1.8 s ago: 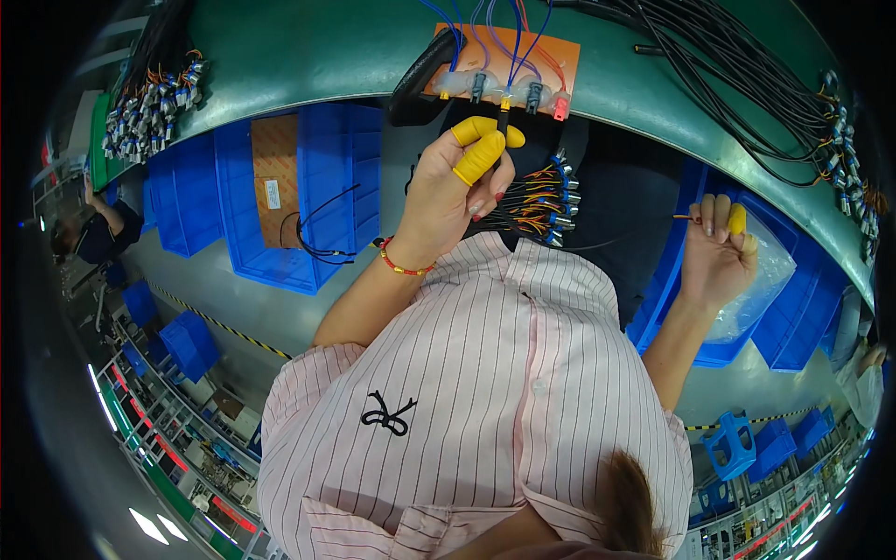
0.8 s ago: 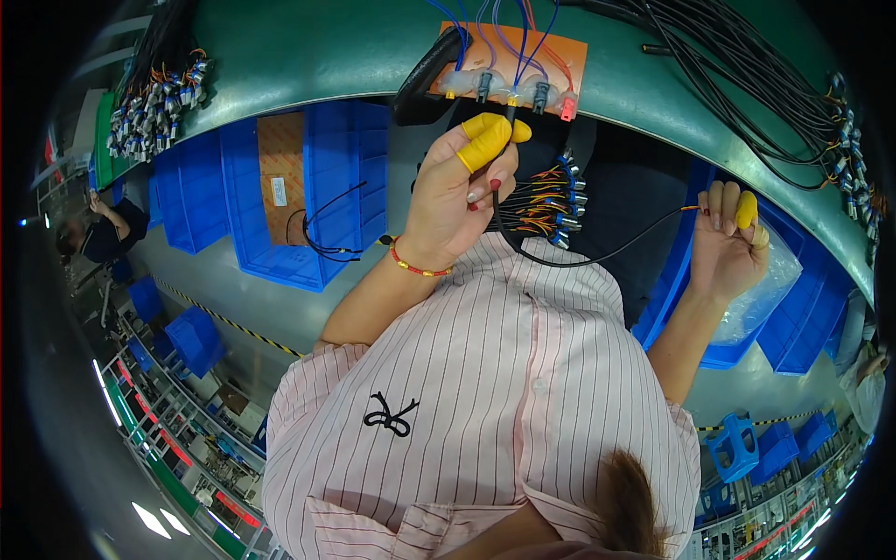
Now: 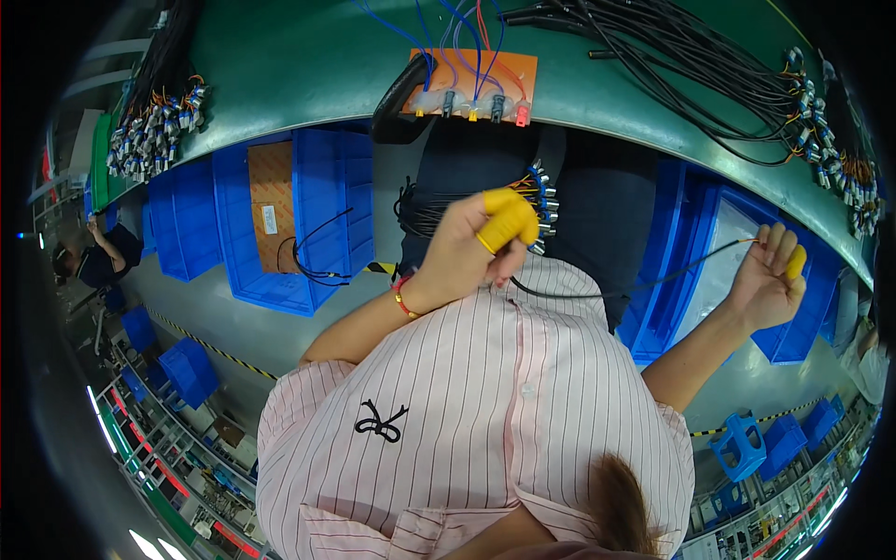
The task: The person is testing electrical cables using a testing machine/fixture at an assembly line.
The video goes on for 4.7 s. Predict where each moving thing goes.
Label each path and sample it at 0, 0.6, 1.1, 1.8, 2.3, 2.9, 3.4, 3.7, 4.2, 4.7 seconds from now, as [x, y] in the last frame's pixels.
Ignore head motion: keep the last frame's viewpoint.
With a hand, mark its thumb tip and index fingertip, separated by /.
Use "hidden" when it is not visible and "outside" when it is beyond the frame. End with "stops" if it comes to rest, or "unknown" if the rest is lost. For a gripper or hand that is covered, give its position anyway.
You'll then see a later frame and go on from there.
black cable with metal connector: [616, 294] [678, 122] [682, 129] hidden hidden hidden hidden hidden hidden hidden
black cable with metal connector: hidden hidden hidden [536, 162] [589, 163] [547, 250] [541, 246] [545, 251] [543, 266] [549, 253]
left hand: [521, 207]/[528, 236] [583, 85]/[602, 60] [487, 201]/[492, 186] [451, 175]/[463, 158] [444, 142]/[478, 122] [469, 148]/[499, 152] [465, 134]/[503, 144] [463, 132]/[500, 147] [463, 126]/[496, 139] [466, 118]/[502, 147]
right hand: [797, 276]/[787, 281] [847, 234]/[849, 213] [834, 162]/[827, 132] [690, 202]/[679, 181] [771, 244]/[759, 223] [723, 223]/[705, 206] [713, 224]/[697, 211] [720, 223]/[697, 195] [720, 219]/[690, 189] [726, 229]/[709, 231]

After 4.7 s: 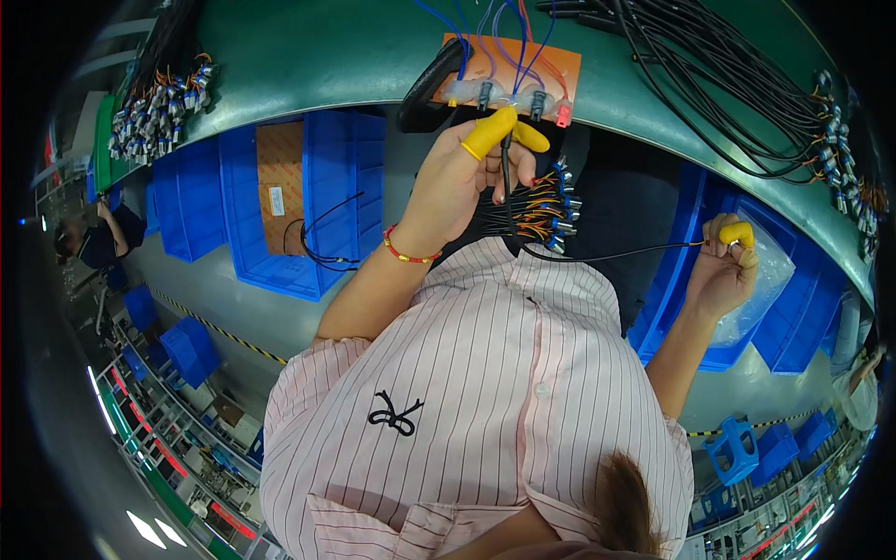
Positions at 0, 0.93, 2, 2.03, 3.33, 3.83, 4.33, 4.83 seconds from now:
black cable with metal connector: [574, 259] [733, 140] hidden hidden hidden hidden hidden hidden
black cable with metal connector: hidden hidden hidden hidden [595, 174] [594, 245] [583, 239] [583, 250]
left hand: [499, 114]/[534, 147] [621, 99]/[624, 24] [506, 228]/[501, 216] [505, 223]/[502, 212] [431, 158]/[448, 134] [482, 145]/[514, 136] [503, 144]/[525, 142] [489, 142]/[513, 139]
right hand: [746, 248]/[729, 247] [871, 287]/[876, 249] [548, 206]/[550, 191] [547, 206]/[549, 192] [793, 248]/[788, 238] [769, 258]/[759, 247] [757, 244]/[744, 221] [755, 236]/[739, 214]

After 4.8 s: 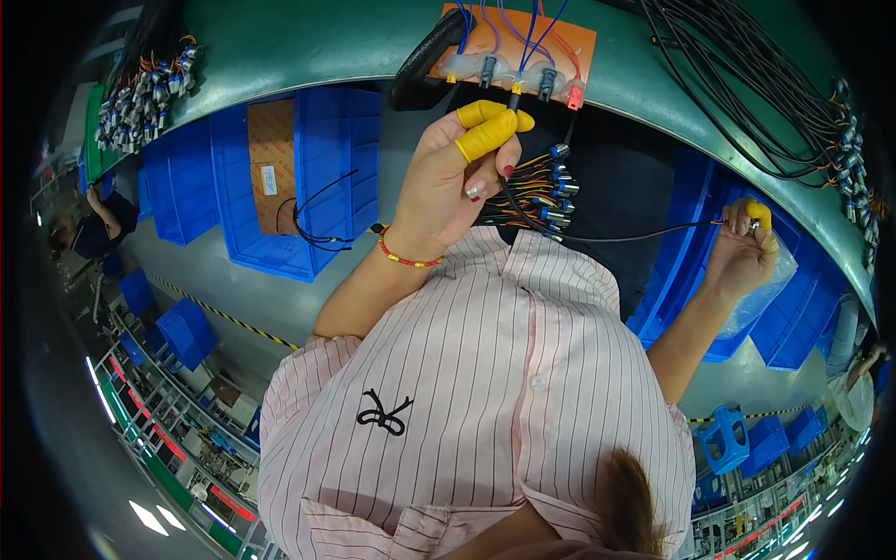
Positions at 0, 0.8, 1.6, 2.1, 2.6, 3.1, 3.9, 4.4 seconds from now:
black cable with metal connector: [588, 239] [584, 238] [650, 251] [714, 123] [697, 107] hidden hidden hidden
black cable with metal connector: hidden hidden hidden hidden hidden [568, 143] [607, 220] [557, 232]
left hand: [492, 121]/[518, 119] [496, 99]/[534, 109] [543, 167]/[565, 183] [580, 168]/[608, 145] [508, 172]/[522, 158] [500, 160]/[512, 139] [468, 113]/[510, 101] [500, 116]/[534, 121]
right hand: [765, 236]/[751, 212] [769, 246]/[756, 241] [823, 292]/[818, 278] [867, 262]/[870, 237] unknown

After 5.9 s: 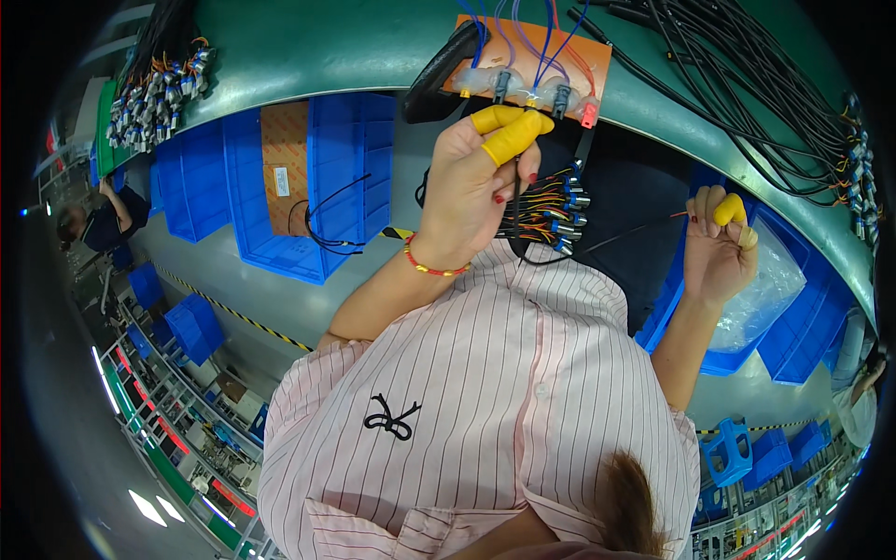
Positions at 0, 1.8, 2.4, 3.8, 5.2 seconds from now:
black cable with metal connector: [560, 259] [719, 119] hidden hidden hidden
black cable with metal connector: hidden hidden hidden [574, 241] [561, 272]
left hand: [520, 122]/[543, 123] [516, 192]/[527, 177] [561, 212]/[565, 188] [524, 139]/[543, 137] [507, 113]/[549, 131]

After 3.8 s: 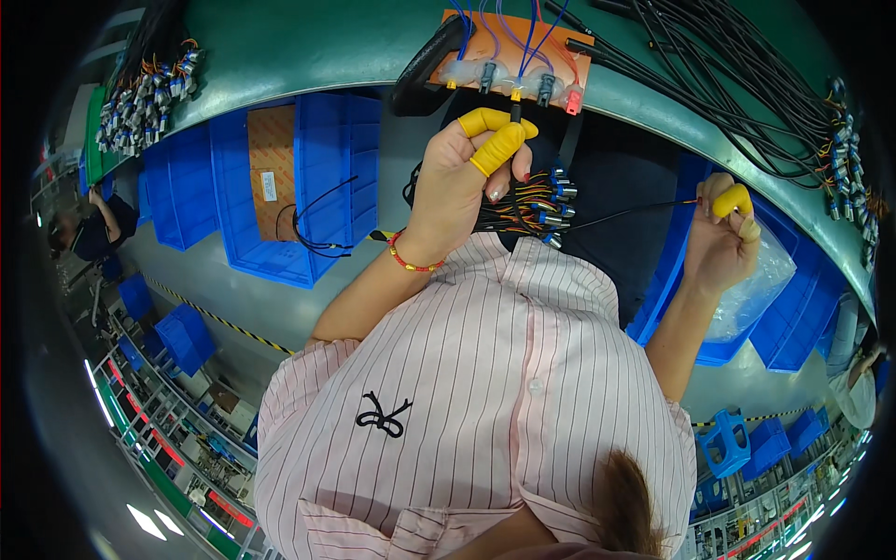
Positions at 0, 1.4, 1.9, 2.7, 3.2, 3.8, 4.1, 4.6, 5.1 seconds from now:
black cable with metal connector: [563, 231] [551, 262] [567, 259] [725, 118] hidden hidden hidden hidden hidden
black cable with metal connector: hidden hidden hidden hidden hidden [599, 146] [620, 156] [588, 255] [574, 260]
left hand: [510, 130]/[528, 129] [492, 106]/[533, 122] [506, 118]/[536, 141] [605, 99]/[635, 70] [499, 190]/[502, 175] [467, 162]/[474, 143] [431, 129]/[459, 102] [472, 128]/[511, 122] [484, 120]/[521, 119]
right hand: [746, 220]/[724, 216] [743, 221]/[726, 226] [767, 242]/[742, 248] unknown

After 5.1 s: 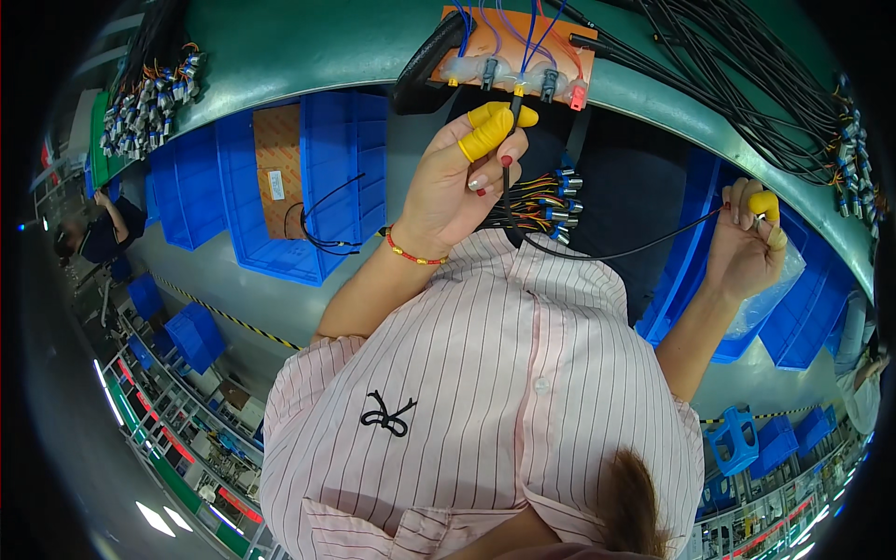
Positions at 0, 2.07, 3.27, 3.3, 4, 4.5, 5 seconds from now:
black cable with metal connector: [581, 258] [706, 106] hidden hidden hidden hidden hidden
black cable with metal connector: hidden hidden [627, 166] [626, 171] [579, 234] [580, 250] [587, 238]
left hand: [489, 117]/[526, 115] [501, 183]/[508, 163] [456, 135]/[479, 108] [457, 130]/[484, 105] [497, 123]/[531, 118] [495, 121]/[532, 116] [498, 96]/[540, 112]

